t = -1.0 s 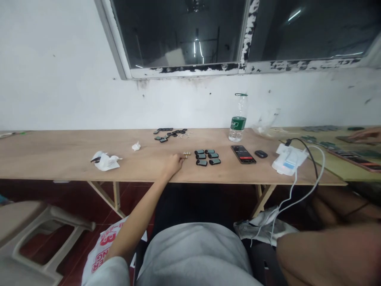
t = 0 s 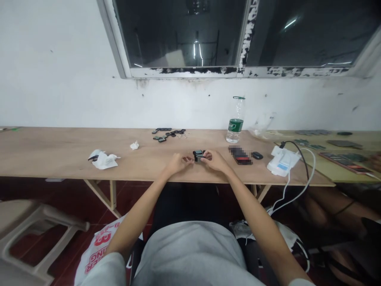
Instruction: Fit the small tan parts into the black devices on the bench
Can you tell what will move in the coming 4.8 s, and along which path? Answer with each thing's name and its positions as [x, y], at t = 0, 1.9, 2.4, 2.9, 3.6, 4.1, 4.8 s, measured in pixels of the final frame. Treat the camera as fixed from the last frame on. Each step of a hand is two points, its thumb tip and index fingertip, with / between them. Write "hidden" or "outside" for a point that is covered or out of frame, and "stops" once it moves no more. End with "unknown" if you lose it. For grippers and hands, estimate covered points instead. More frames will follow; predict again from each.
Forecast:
black device with grey face: [200, 154] [198, 163] stops
black device with grey face: [212, 162] [212, 162] [212, 162] [212, 160] [210, 159] [206, 158] [204, 158]
small tan part: [185, 157] [185, 157] [185, 157] [185, 157] [185, 158] [196, 158] [199, 158]
right hand: [201, 159]/[204, 159] [214, 160]/[214, 159] [213, 160]/[213, 162] [213, 161]/[217, 160] [211, 159]/[212, 158] [207, 156]/[208, 156] [204, 156]/[205, 156]

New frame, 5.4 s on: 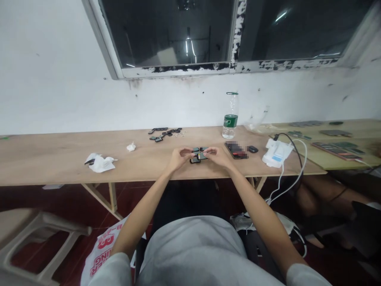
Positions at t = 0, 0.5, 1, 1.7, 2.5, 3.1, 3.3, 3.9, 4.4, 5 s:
black device with grey face: [207, 152] [207, 152] [210, 153] [205, 150] [198, 154] [197, 154] [212, 150] [209, 155] stops
black device with grey face: [196, 154] [196, 154] [196, 154] [196, 154] [196, 154] [196, 154] [196, 154] [196, 154] [196, 154] [195, 146]
small tan part: [180, 151] [180, 151] [179, 151] [195, 153] [194, 154] [193, 153] hidden hidden hidden hidden
small tan part: [181, 151] [181, 151] [181, 151] hidden hidden hidden hidden [181, 151] [181, 151] [189, 144]
left hand: [195, 154]/[192, 152] [184, 152]/[181, 148] [181, 155]/[180, 154] [196, 156]/[198, 152] [198, 157]/[196, 151] [194, 157]/[192, 151] [188, 152]/[186, 148] [183, 154]/[181, 153] [184, 154]/[182, 153] [190, 145]/[191, 143]
right hand: [202, 154]/[203, 154] [209, 154]/[209, 152] [213, 154]/[210, 155] [205, 150]/[203, 148] [197, 153]/[195, 152] [199, 151]/[197, 150] [213, 149]/[213, 147] [204, 149]/[204, 150] [197, 154]/[199, 156] [197, 143]/[199, 143]

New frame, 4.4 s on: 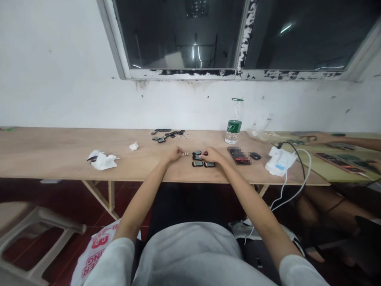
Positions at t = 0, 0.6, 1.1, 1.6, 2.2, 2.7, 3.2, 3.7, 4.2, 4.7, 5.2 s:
black device with grey face: [198, 157] [199, 149] [198, 150] [197, 153] [197, 158] stops
small tan part: [183, 153] [192, 147] [194, 151] [193, 153] hidden hidden hidden hidden hidden hidden hidden
small tan part: [186, 153] [186, 153] [186, 153] [186, 153] [186, 153] [186, 153] [186, 154] [199, 147] [199, 148] stops
left hand: [186, 157]/[184, 155] [193, 148]/[194, 146] [196, 151]/[197, 149] [196, 157]/[195, 151] [195, 160]/[197, 157] [188, 155]/[187, 151] [188, 155]/[188, 153] [199, 147]/[200, 146] [201, 148]/[201, 147] [201, 153]/[199, 149] [199, 152]/[197, 150]
right hand: [199, 157]/[201, 159] [200, 147]/[202, 147] [199, 148]/[200, 148] [197, 153]/[198, 151] [206, 148]/[203, 149] [209, 153]/[209, 154] [209, 149]/[210, 149] [204, 146]/[204, 146] [203, 147]/[203, 148] stops

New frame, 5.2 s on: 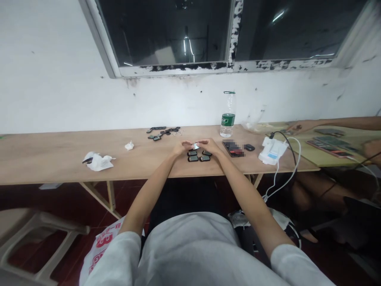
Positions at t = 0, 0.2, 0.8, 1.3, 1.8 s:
left hand: [194, 147]/[192, 145] [194, 146]/[193, 145] [194, 147]/[194, 148] [193, 148]/[193, 151] [184, 144]/[187, 144]
right hand: [197, 145]/[195, 143] [197, 145]/[195, 143] [203, 146]/[202, 146] [198, 148]/[198, 149] [202, 150]/[202, 147]

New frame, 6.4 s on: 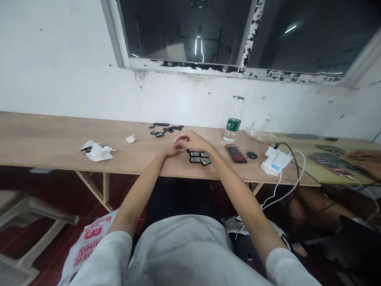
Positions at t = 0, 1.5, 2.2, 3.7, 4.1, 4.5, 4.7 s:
black device with grey face: hidden [191, 145] [193, 148] hidden [197, 151] [197, 152] hidden
right hand: [178, 145]/[174, 145] [190, 142]/[190, 144] [193, 143]/[195, 149] [205, 150]/[203, 150] stops

